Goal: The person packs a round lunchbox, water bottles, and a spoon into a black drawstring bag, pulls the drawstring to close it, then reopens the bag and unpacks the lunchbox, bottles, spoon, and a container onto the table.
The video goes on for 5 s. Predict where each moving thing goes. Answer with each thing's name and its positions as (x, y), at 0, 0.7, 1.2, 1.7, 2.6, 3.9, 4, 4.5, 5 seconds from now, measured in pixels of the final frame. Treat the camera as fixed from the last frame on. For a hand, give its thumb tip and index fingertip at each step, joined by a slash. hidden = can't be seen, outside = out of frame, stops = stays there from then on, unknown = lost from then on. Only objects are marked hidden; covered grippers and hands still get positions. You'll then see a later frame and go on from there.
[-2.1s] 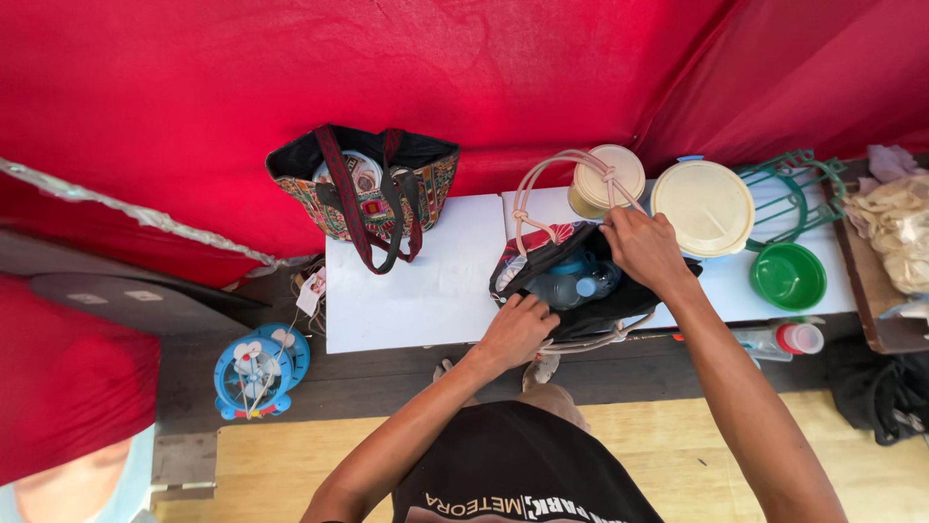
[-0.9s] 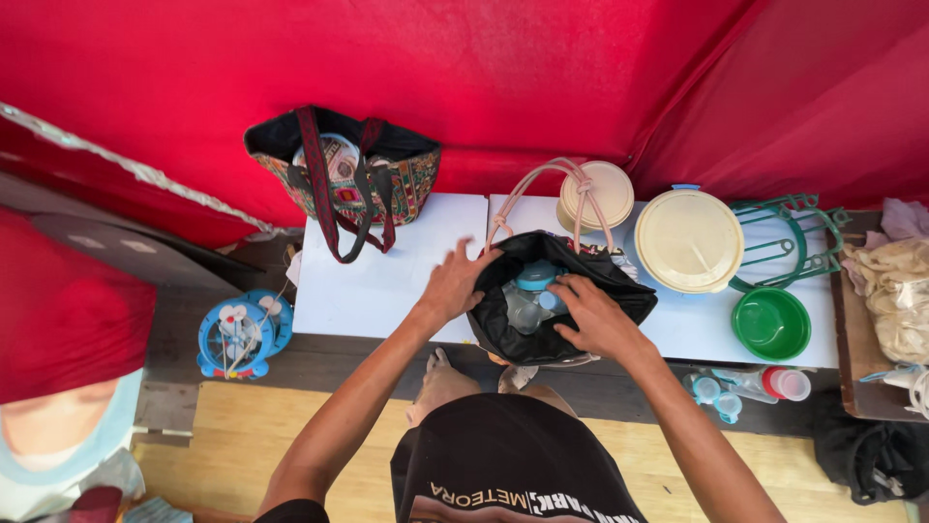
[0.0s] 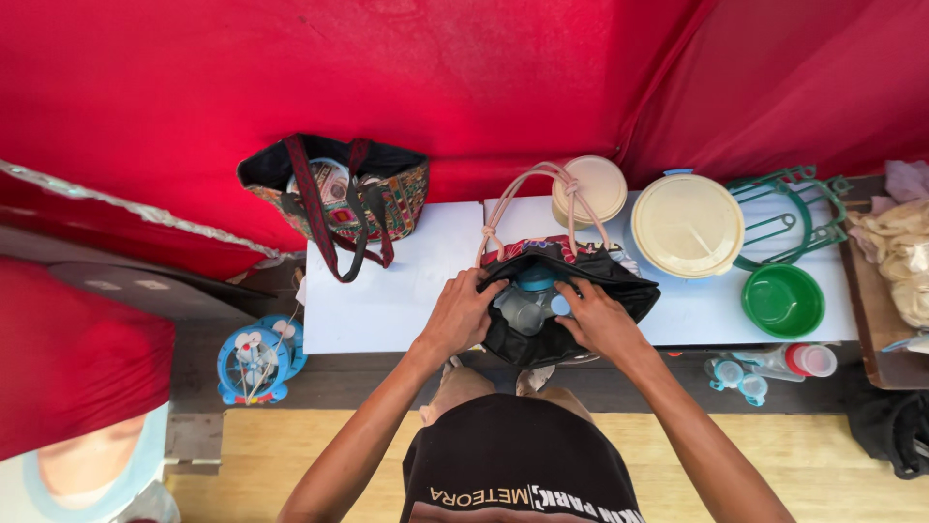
black floral bag with rope handles: (562, 302) (546, 299) stops
water bottle with blue cap and label: (559, 304) (594, 301) (593, 296) (610, 310) (879, 372) (816, 269) (819, 268) (822, 266) (866, 262)
small clear plastic bottle: (521, 312) (524, 315) (521, 315) (527, 307) (729, 335) (699, 295) (699, 291) (689, 299) (731, 292)
left hand: (478, 316)/(503, 282) (518, 342)/(535, 297) (516, 340)/(532, 303) (531, 333)/(542, 286) (713, 354)/(720, 304) (683, 312)/(676, 276) (680, 309)/(674, 274) (673, 311)/(664, 278) (668, 316)/(658, 298)
right hand: (559, 320)/(559, 283) (593, 318)/(612, 279) (599, 305)/(618, 268) (626, 319)/(659, 286) (865, 387)/outside (790, 267)/(836, 251) (791, 266)/(839, 249) (791, 266)/(846, 240) (828, 298)/(861, 284)

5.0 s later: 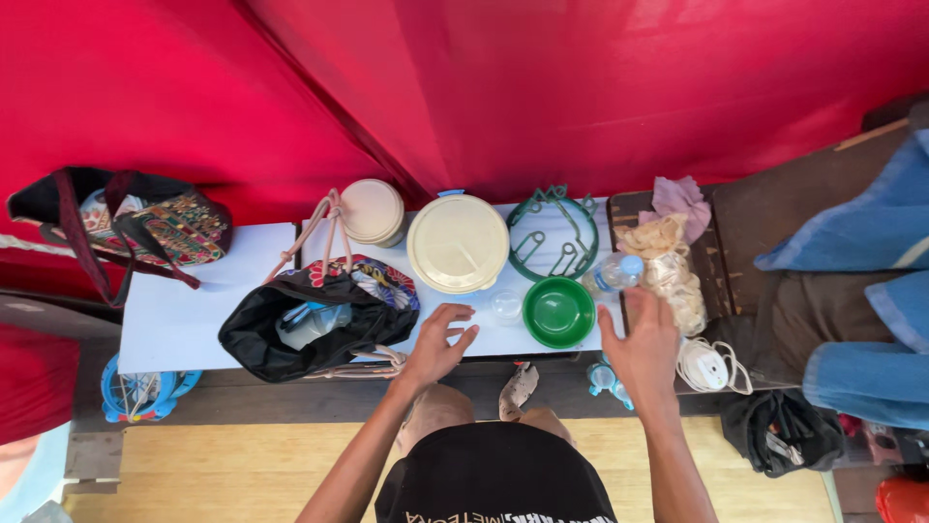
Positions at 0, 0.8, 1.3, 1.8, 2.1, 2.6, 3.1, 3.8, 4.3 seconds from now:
black floral bag with rope handles: (319, 320) (349, 316) (369, 313) (373, 315) (384, 320) (389, 321) (332, 318) (323, 315) (323, 315)
clear baby cup with blue ring: (319, 312) (319, 312) (356, 296) (371, 298) (356, 303) (321, 315) (331, 356) (471, 366) (476, 337)
left hand: (476, 329)/(472, 311) (337, 318)/(337, 305) (315, 306)/(322, 265) (325, 300)/(340, 253) (328, 311)/(363, 286) (322, 302)/(347, 267) (324, 328)/(323, 305) (459, 360)/(467, 338) (475, 333)/(472, 316)
right hand: (600, 309)/(628, 294) (372, 338)/(372, 330) (371, 317)/(387, 272) (378, 323)/(405, 279) (389, 328)/(409, 284) (340, 343)/(374, 307) (353, 384)/(394, 342) (462, 379)/(503, 355) (468, 355)/(496, 331)

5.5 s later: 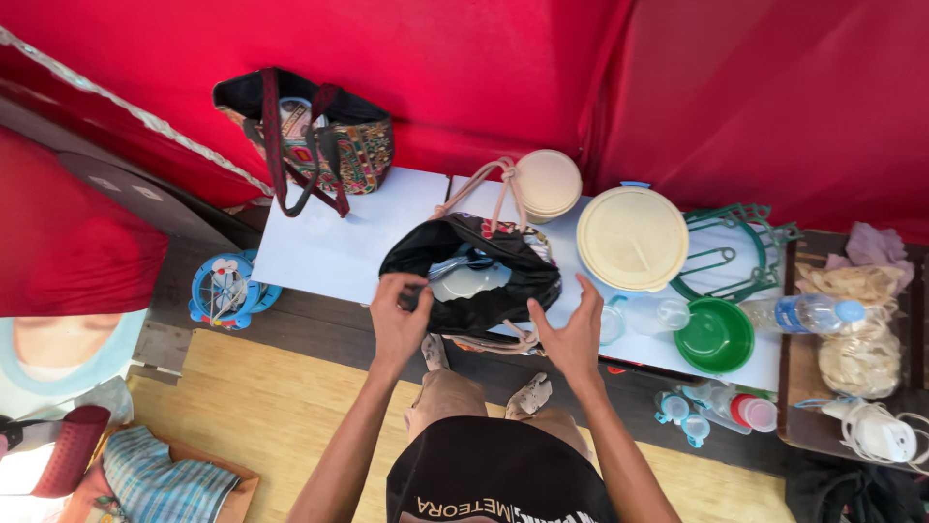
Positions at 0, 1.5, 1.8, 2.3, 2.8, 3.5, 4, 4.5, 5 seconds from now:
black floral bag with rope handles: (470, 276) (452, 251) (400, 243) (384, 254) (384, 258) (369, 257) (383, 271) (380, 269) (376, 256)
bunch of metal spoons: (457, 266) (457, 266) (457, 266) (457, 266) (457, 266) (419, 292) (432, 303) (450, 317) (458, 313)
left hand: (429, 292)/(428, 286) (368, 281)/(377, 206) (324, 265)/(333, 197) (321, 264)/(330, 213) (322, 272)/(322, 225) (313, 273)/(324, 234) (336, 271)/(343, 235) (352, 243)/(376, 204) (356, 224)/(350, 176)
right hand: (533, 306)/(582, 277) (545, 271)/(556, 263) (493, 258)/(503, 255) (463, 268)/(478, 263) (357, 292)/(369, 279) (384, 236)/(391, 247) (393, 255)/(387, 257) (407, 282)/(404, 296) (406, 322)/(407, 336)

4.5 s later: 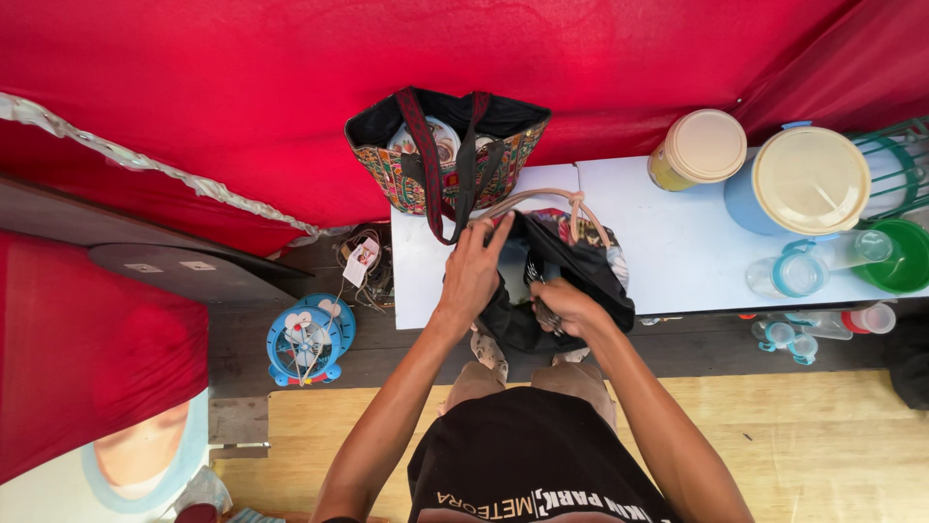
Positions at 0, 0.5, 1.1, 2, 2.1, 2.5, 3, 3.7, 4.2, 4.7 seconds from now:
black floral bag with rope handles: (555, 280) (538, 268) (542, 281) (530, 280) stops
bunch of metal spoons: (544, 308) (572, 302) (594, 273) (709, 309) (751, 323) (841, 327) (801, 266) (798, 265) (837, 265) (896, 267)
left hand: (484, 261)/(512, 212) (481, 239)/(468, 190) (509, 275)/(490, 262) (682, 306)/(686, 290) (720, 309)/(727, 291) (807, 312)/(814, 299) (764, 284)/(749, 286) (757, 274)/(749, 274) (758, 299)/(751, 298) (666, 363)/(655, 358)
right hand: (529, 286)/(530, 301) (578, 326)/(582, 340) (598, 300)/(600, 298) (704, 333)/(706, 343) (741, 346)/(742, 358) (826, 339)/(823, 349) (802, 287)/(799, 286) (787, 290)/(805, 276) (828, 296)/(851, 284) (743, 334)/(741, 321)

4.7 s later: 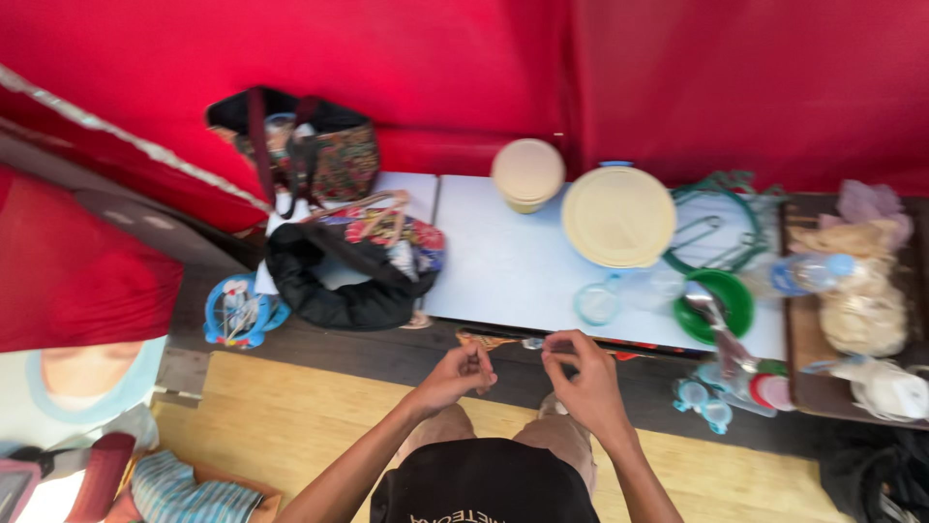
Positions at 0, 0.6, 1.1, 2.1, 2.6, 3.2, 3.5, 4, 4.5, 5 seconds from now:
black floral bag with rope handles: (353, 269) (368, 269) (380, 262) (381, 252) (371, 263) (379, 260) (362, 245) (356, 253) (332, 261) (332, 261)
white plate with flower pattern: (340, 273) (340, 273) (340, 273) (368, 261) (362, 273) (296, 250) (353, 257) (503, 292) (523, 293) (525, 284)
left hand: (493, 376)/(485, 369) (381, 285)/(377, 263) (341, 263)/(347, 219) (339, 259)/(361, 212) (331, 258)/(338, 204) (323, 244)/(342, 193) (313, 223)/(329, 180) (325, 225)/(320, 210) (498, 295)/(477, 275) (488, 288)/(490, 273)
right hand: (548, 356)/(552, 343) (399, 294)/(397, 279) (420, 237)/(427, 222) (409, 263)/(422, 232) (430, 275)/(438, 269) (395, 283)/(377, 262) (435, 275)/(447, 264) (540, 320)/(567, 313) (551, 316)/(569, 311) (549, 299)/(568, 295)

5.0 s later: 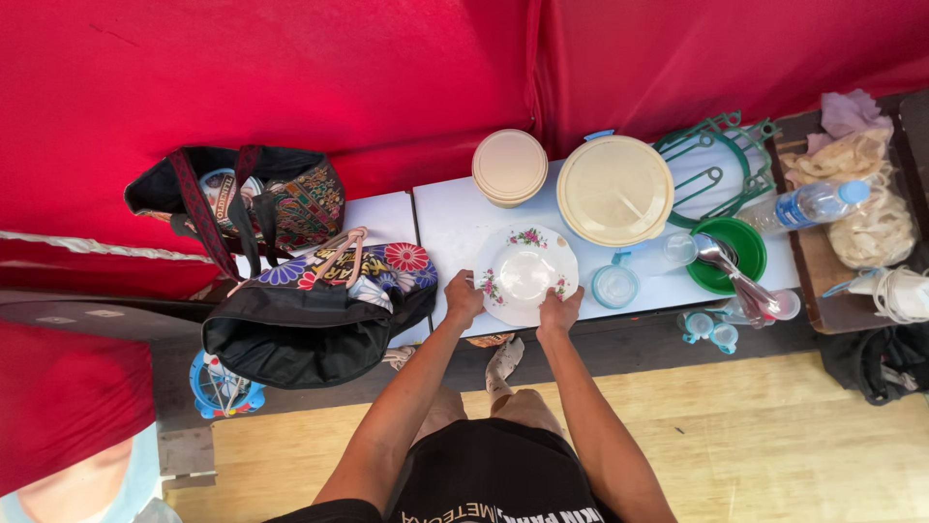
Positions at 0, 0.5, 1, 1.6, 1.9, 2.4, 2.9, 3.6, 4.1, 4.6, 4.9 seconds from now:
black floral bag with rope handles: (319, 315) (319, 315) (342, 311) (355, 298) (365, 294) (384, 286) (349, 277) (330, 289) stops
left hand: (486, 285)/(482, 268) (492, 296)/(484, 275) (316, 350)/(312, 342) (274, 310)/(273, 317) (284, 299)/(286, 304) (304, 325)/(300, 321) (272, 317)/(263, 315) (249, 330)/(236, 307) (269, 310)/(264, 299) (264, 323)/(257, 313) (237, 317)/(236, 310)
right hand: (550, 280)/(568, 271) (551, 291)/(583, 284) (403, 318)/(418, 280) (446, 246)/(450, 236) (459, 238)/(467, 226) (310, 326)/(308, 289) (265, 325)/(249, 311) (253, 321)/(255, 311) (249, 304)/(264, 308) (256, 306)/(272, 308) (309, 279)/(324, 290)

